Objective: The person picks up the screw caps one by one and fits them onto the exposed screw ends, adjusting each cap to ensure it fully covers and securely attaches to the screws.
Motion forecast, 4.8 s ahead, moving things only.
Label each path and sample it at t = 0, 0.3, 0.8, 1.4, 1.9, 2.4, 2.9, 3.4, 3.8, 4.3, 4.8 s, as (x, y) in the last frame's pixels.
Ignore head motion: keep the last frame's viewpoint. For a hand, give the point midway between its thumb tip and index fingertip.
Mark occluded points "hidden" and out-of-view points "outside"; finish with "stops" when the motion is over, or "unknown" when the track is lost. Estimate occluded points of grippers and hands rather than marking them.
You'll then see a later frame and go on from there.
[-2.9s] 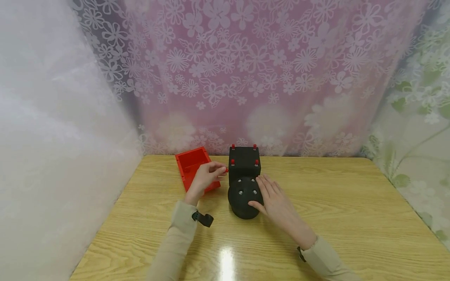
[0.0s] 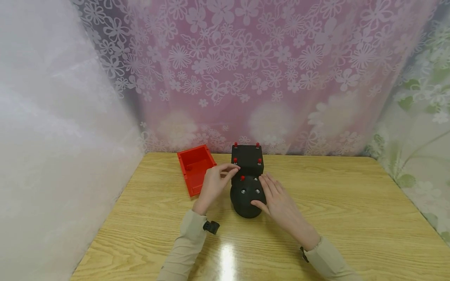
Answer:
left hand: (244, 169) (233, 162) (223, 156) (208, 149) (200, 161) (200, 164) (201, 162) (210, 163) (210, 165) (213, 165) (221, 166)

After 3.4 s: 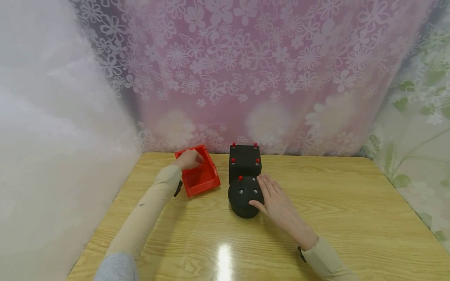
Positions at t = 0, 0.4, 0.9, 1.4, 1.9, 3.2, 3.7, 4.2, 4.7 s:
small red screw cap: hidden hidden (208, 165) (214, 167) (230, 167) (255, 176) stops
left hand: (207, 163) (208, 165) (211, 165) (219, 166) (235, 164) (261, 176) (262, 175) (252, 161) (231, 147)

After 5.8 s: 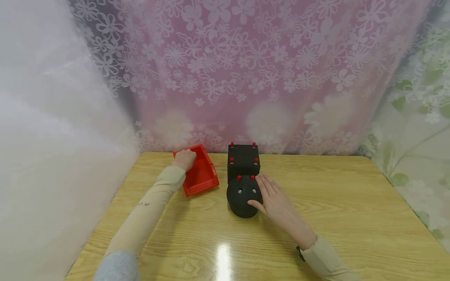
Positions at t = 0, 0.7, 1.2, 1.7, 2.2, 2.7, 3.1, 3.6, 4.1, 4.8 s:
small red screw cap: hidden hidden hidden hidden (207, 165) (218, 172) (225, 176) (231, 181) (237, 187) (240, 189)
left hand: (197, 161) (197, 165) (208, 165) (209, 165) (212, 165) (223, 170) (229, 174) (234, 178) (240, 183) (244, 187)

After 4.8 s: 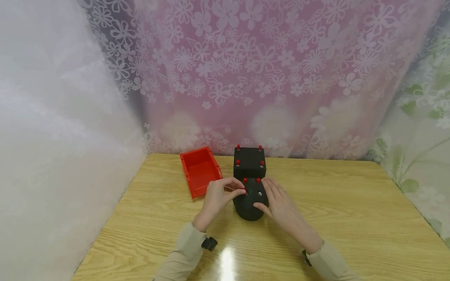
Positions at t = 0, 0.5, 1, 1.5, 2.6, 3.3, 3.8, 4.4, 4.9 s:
left hand: (249, 189) (251, 189) (247, 182) (234, 172) (214, 147) (202, 165) (202, 165) (202, 166) (208, 161)
right hand: (263, 191) (262, 191) (263, 192) (262, 192) (265, 187) (265, 187) (265, 187) (266, 183) (268, 179)

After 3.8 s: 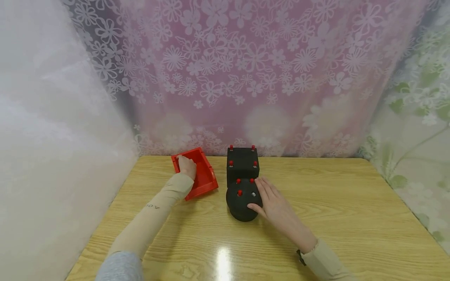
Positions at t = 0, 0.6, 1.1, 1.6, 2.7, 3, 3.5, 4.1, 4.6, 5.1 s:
small red screw cap: hidden hidden hidden hidden hidden (208, 166) (211, 168) (220, 172) (231, 172) (242, 172)
left hand: (194, 168) (194, 169) (200, 164) (203, 164) (212, 166) (213, 165) (217, 165) (223, 169) (234, 169) (244, 171)
right hand: (256, 192) (258, 188) (260, 183) stops

